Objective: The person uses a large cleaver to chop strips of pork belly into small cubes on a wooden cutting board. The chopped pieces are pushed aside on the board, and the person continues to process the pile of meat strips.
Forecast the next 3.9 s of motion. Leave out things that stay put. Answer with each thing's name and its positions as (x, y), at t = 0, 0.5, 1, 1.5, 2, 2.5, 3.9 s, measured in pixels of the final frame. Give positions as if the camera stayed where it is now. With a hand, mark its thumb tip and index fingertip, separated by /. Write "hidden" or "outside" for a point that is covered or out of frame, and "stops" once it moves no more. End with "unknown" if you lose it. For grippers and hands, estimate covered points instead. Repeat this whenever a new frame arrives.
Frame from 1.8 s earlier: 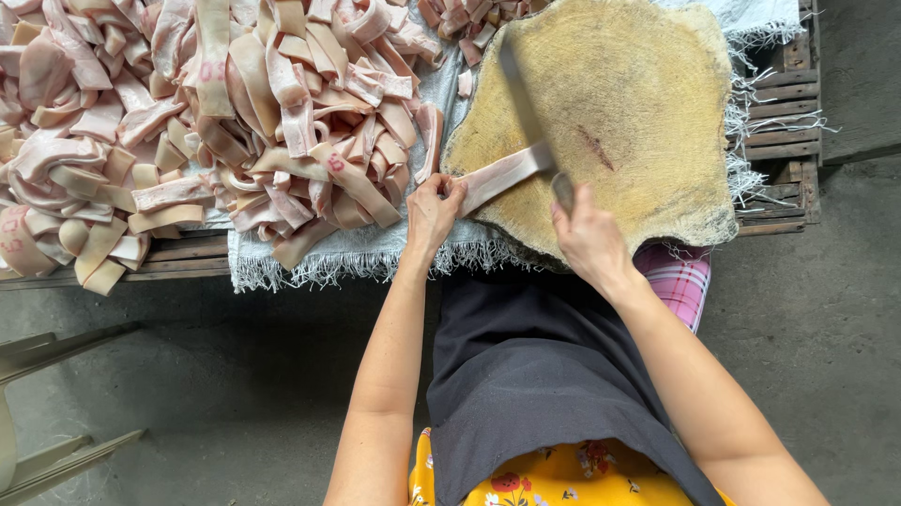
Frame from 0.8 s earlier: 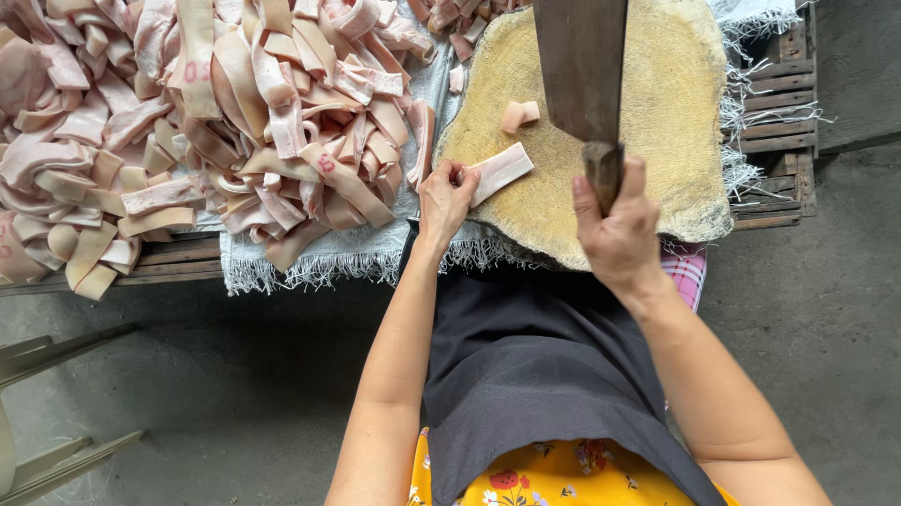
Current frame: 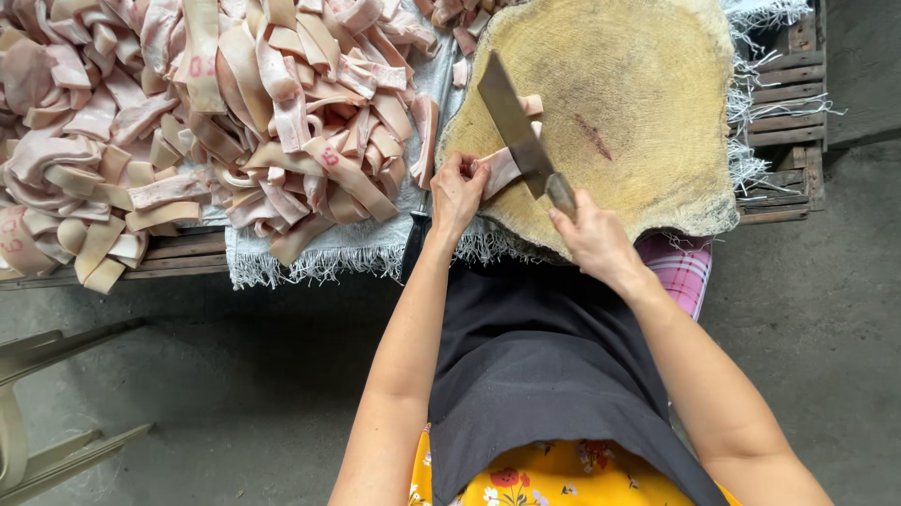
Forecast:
large cleaver: (518, 129) (509, 144) (511, 115) (545, 89) (492, 142) (592, 93) (596, 109)
narrow pork belly strip: (424, 139) (424, 139) (424, 139) (424, 139) (424, 139) (424, 139) (435, 108)
left hand: (485, 169)/(474, 167) (489, 168)/(480, 164) (485, 165)/(472, 155) (486, 162)/(475, 147) (489, 164)/(482, 158) (442, 160)/(440, 135) (447, 146)/(439, 139)
right hand: (552, 212)/(568, 205) (538, 219)/(558, 205) (540, 216)/(561, 199) (568, 196)/(583, 191) (526, 221)/(547, 208) (601, 176)/(604, 181) (598, 208)/(614, 209)

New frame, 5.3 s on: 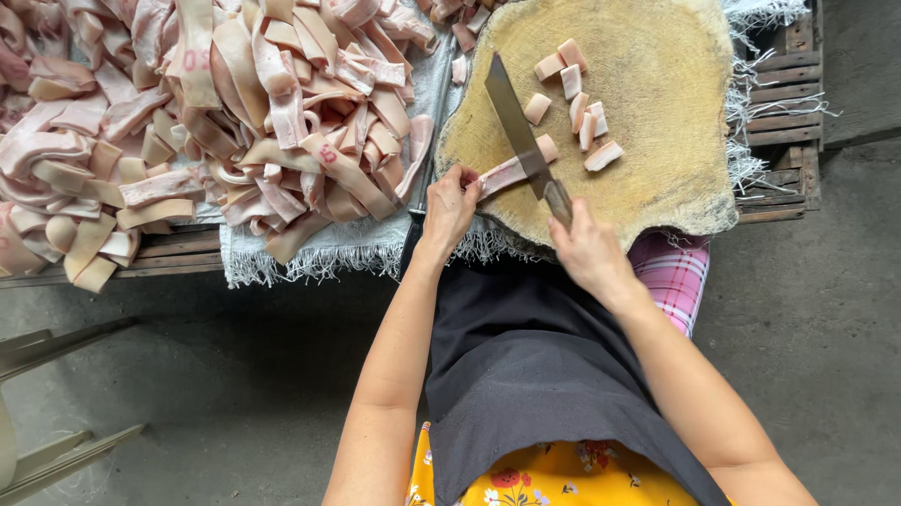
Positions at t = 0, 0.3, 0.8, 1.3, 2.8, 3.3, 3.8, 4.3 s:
large cleaver: (518, 129) (573, 82) (550, 91) (537, 118) (579, 130) (618, 84) (596, 78) (562, 87)
wide pork belly strip: (417, 155) (417, 155) (417, 155) (417, 155) (537, 156) (510, 170) stops
left hand: (478, 180)/(473, 177) (487, 176)/(481, 172) (503, 172)/(501, 166) (499, 173)/(496, 160) (497, 177)/(481, 171) (472, 179)/(462, 171) (476, 176)/(467, 169) (482, 175)/(473, 170)
right hand: (553, 210)/(571, 202) (590, 198)/(608, 192) (586, 207)/(602, 204) (569, 212)/(580, 214) (594, 226)/(614, 217) (599, 204)/(622, 185) (601, 190)/(617, 185) (594, 203)/(608, 193)

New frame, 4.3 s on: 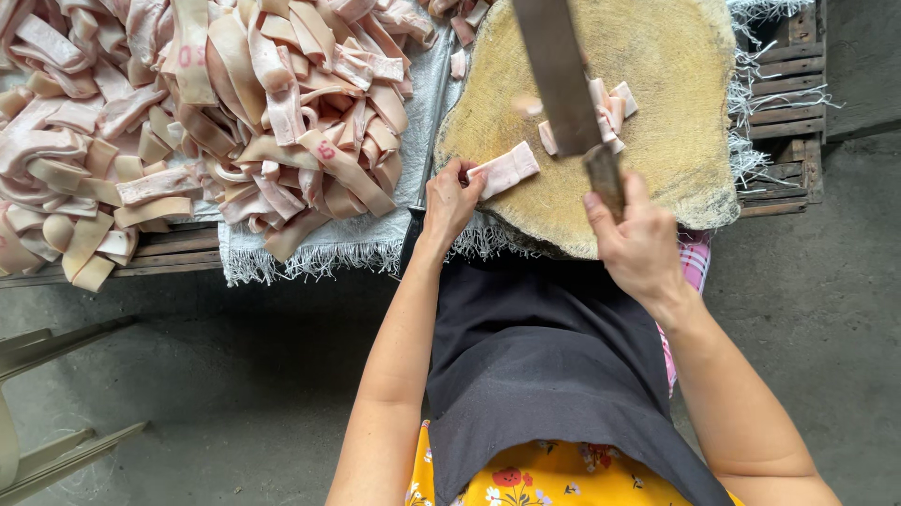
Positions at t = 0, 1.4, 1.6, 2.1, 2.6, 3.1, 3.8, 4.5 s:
large cleaver: (560, 84) (510, 136) (518, 131) (549, 134) (518, 133) (603, 107) (526, 130) (591, 117)
chopped pork cubes: (605, 112) (605, 112) (605, 112) (605, 112) (605, 112) (553, 121) (614, 93) (614, 93)
left hand: (481, 173)/(472, 168) (498, 163)/(490, 162) (492, 163)/(487, 161) (510, 173)/(503, 155) (510, 177)/(493, 141) (515, 172)/(500, 150) (395, 133)/(399, 100) (360, 101)/(353, 91)
right hand: (593, 201)/(607, 191) (547, 223)/(566, 202) (564, 225)/(574, 214) (573, 224)/(586, 219) (547, 223)/(570, 210) (629, 185)/(616, 192) (567, 216)/(580, 217) (605, 211)/(630, 210)

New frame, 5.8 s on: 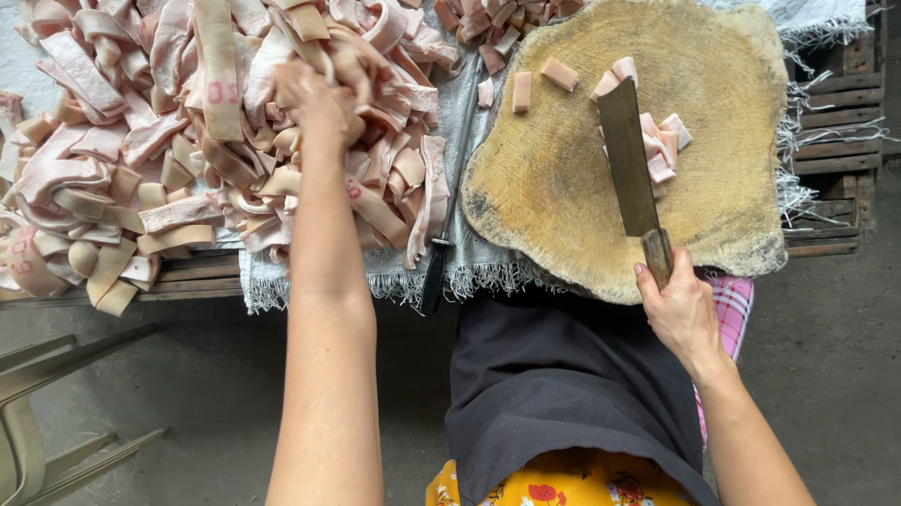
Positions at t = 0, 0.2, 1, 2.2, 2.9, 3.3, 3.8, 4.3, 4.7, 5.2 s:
large cleaver: (628, 160) (625, 164) (614, 163) (621, 164) (626, 163) (607, 165) (544, 153) (632, 124) (551, 143) (551, 147)
bunch of pork belly strips: (342, 73) (367, 82) (385, 160) (406, 157) (401, 180) stops
long pork belly strip: hidden hidden hidden hidden (528, 204) (509, 199) (507, 204) (518, 199) stops
left hand: (346, 92)/(332, 79) (392, 131)/(395, 126) (316, 167)/(269, 178) (412, 106)/(424, 121) (491, 214)/(492, 230) (469, 213)/(466, 227) (468, 216)/(461, 215) (487, 210)/(479, 207) (488, 210)/(479, 205) (503, 206)/(494, 202)
right hand: (639, 264)/(662, 256) (636, 269)/(658, 262) (629, 265)/(651, 260) (633, 261)/(658, 253) (634, 261)/(655, 256) (633, 268)/(650, 259) (583, 239)/(606, 223) (644, 229)/(660, 222) (594, 240)/(613, 229) (587, 238)/(609, 229)

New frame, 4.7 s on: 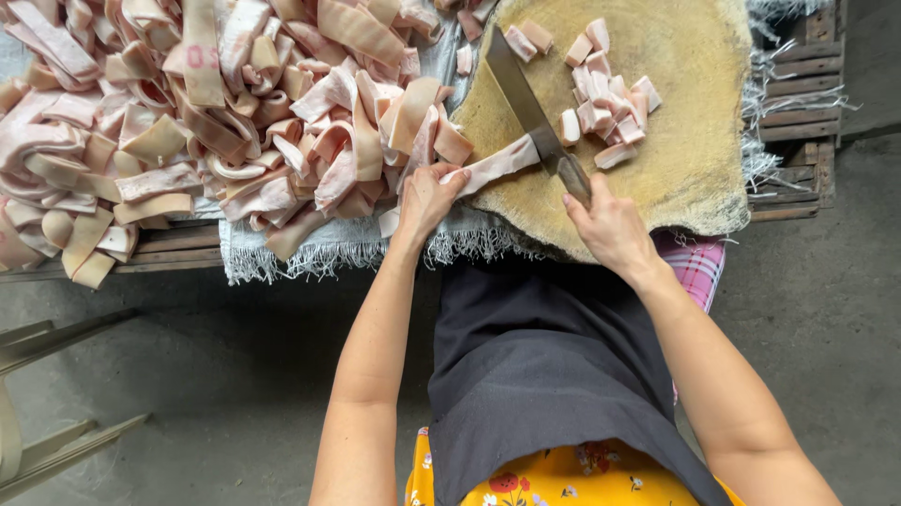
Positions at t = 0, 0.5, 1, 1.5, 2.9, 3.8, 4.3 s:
large cleaver: (527, 105) (526, 109) (543, 88) (566, 88) (528, 117) (588, 104) (531, 100)
long pork belly strip: (496, 164) (501, 168) (519, 164) (515, 166) (516, 164) (520, 167) (504, 142)
chopped pork cubes: (608, 101) (608, 101) (608, 101) (608, 101) (608, 101) (630, 109) (653, 108)
left hand: (467, 173)/(459, 172) (482, 170)/(474, 169) (500, 166)/(490, 168) (513, 160)/(490, 164) (505, 162)/(495, 159) (512, 163)/(510, 151) (471, 148)/(434, 112)
right hand: (568, 200)/(587, 191) (562, 198)/(583, 189) (558, 201)/(582, 187) (571, 199)/(591, 185) (564, 209)/(579, 200) (624, 185)/(610, 194) (567, 213)/(573, 213)

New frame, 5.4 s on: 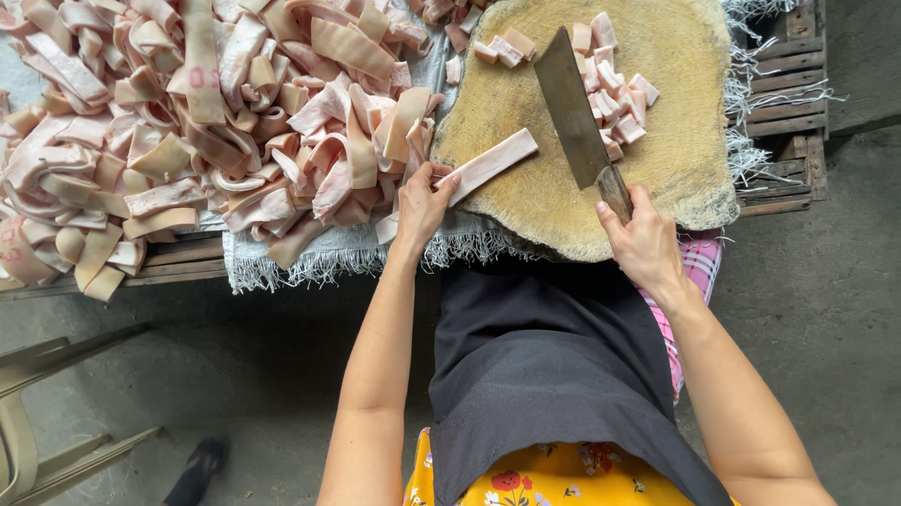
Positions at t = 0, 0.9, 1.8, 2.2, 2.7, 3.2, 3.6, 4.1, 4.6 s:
large cleaver: (572, 112) (582, 80) (583, 81) (562, 87) (549, 116) (532, 130) (525, 114) (563, 95) (558, 141)
flat pork belly strip: (486, 166) (493, 173) (501, 172) (500, 178) (505, 175) (512, 169) (519, 164) (519, 164) hidden
left hand: (455, 180)/(447, 174) (460, 185)/(457, 176) (466, 184)/(462, 176) (473, 184)/(468, 178) (486, 176)/(481, 171) (498, 165)/(494, 159) (494, 165)/(490, 153) (482, 164)/(480, 147) (404, 152)/(396, 150)
right hand: (600, 203)/(618, 198) (589, 182)/(606, 165) (583, 195)/(602, 182) (600, 199)/(617, 189) (586, 211)/(602, 204) (574, 218)/(591, 212) (557, 221)/(580, 212) (594, 214)/(612, 206) (599, 225)/(617, 219)

